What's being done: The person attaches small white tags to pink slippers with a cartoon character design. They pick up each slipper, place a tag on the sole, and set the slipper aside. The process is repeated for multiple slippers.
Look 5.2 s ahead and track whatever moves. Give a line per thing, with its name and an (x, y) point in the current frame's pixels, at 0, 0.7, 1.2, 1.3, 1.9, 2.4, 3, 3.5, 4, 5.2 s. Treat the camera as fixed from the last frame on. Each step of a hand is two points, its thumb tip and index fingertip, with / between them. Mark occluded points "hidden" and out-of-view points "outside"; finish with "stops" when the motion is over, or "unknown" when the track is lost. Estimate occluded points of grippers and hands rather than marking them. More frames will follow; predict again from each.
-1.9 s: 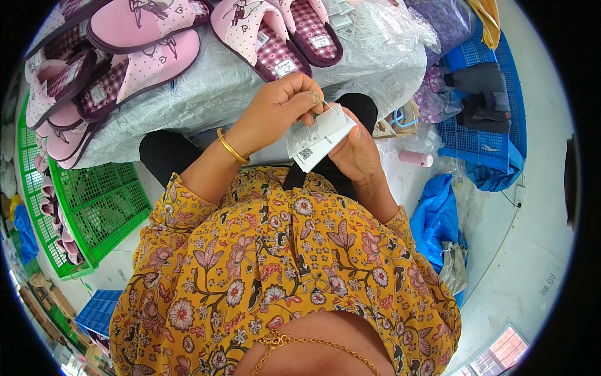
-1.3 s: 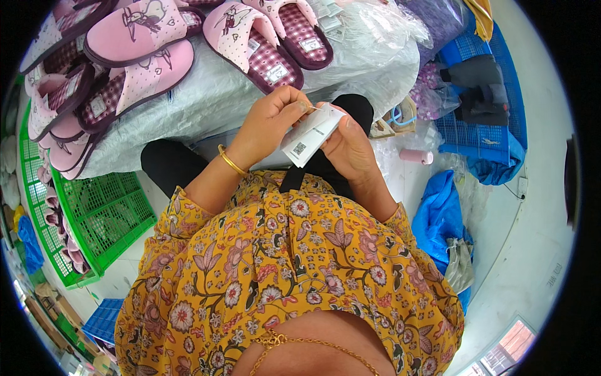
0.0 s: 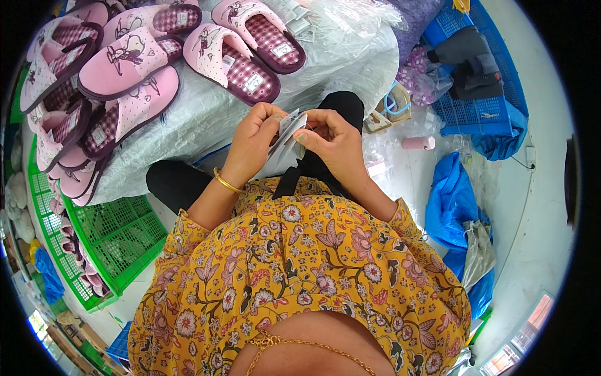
bunch of paper hang tags on a string: (288, 133) (290, 134) (290, 133) (290, 133) (286, 130) (289, 132) (284, 139) (292, 116) (277, 111) (289, 111)
left hand: (278, 116)/(284, 120) (279, 116)/(285, 119) (276, 114)/(282, 117) (276, 115)/(282, 117) (272, 117)/(280, 117) (274, 117)/(282, 116) (271, 120)/(272, 114) (252, 82)/(258, 59) (249, 33)/(250, 29) (245, 38)/(249, 36)
right hand: (296, 135)/(303, 121) (298, 139)/(304, 121) (297, 140)/(305, 121) (296, 140)/(306, 121) (292, 138)/(307, 124) (295, 140)/(308, 124) (288, 123)/(287, 116) (303, 124)/(301, 117) (264, 47)/(264, 44) (256, 49)/(263, 39)

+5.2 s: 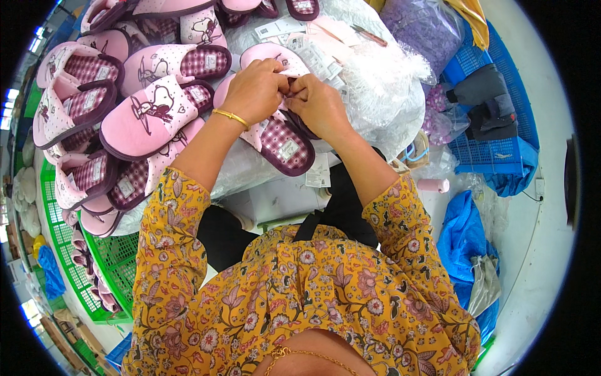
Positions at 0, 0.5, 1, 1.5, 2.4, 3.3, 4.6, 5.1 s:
bunch of paper hang tags on a string: (318, 171) (306, 175) (317, 168) (313, 163) hidden (344, 136) (342, 137) (330, 137)
left hand: (277, 91)/(281, 88) (275, 82)/(275, 79) (272, 69)/(271, 65) (285, 86)/(283, 82) (259, 111)/(257, 105) (268, 116)/(273, 108) (268, 113)/(273, 107) (265, 110)/(267, 106)
right hand: (288, 103)/(296, 93) (290, 97)/(295, 91) (327, 169)/(333, 147) (296, 155)/(310, 139) (273, 115)/(273, 99) (293, 117)/(289, 106) (289, 120)/(290, 107) (290, 122)/(294, 113)

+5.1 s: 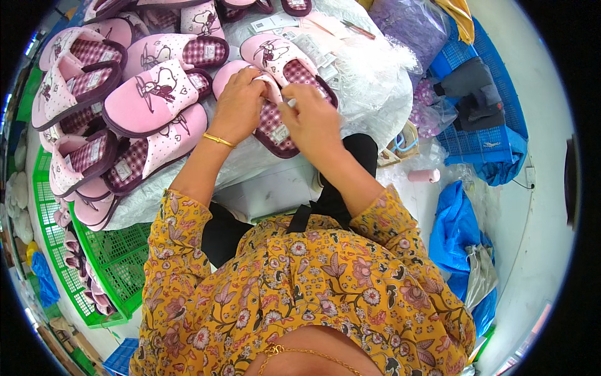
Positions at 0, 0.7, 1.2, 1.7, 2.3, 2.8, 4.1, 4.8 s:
bunch of paper hang tags on a string: (324, 122) (309, 123) (302, 105) (307, 104) (307, 110) (306, 109) stops
left hand: (261, 97)/(264, 93) (255, 83)/(251, 81) (267, 85)/(266, 79) (273, 85)/(281, 83) (277, 95)/(289, 78) (278, 96)/(287, 78) (281, 93)/(284, 79) (242, 107)/(242, 99)
right hand: (286, 106)/(290, 97) (309, 123)/(315, 109) (297, 90)/(299, 88) (290, 91)/(298, 87) (287, 96)/(293, 89) (288, 95)/(293, 89) (293, 95)/(291, 90) (290, 96)/(296, 72)

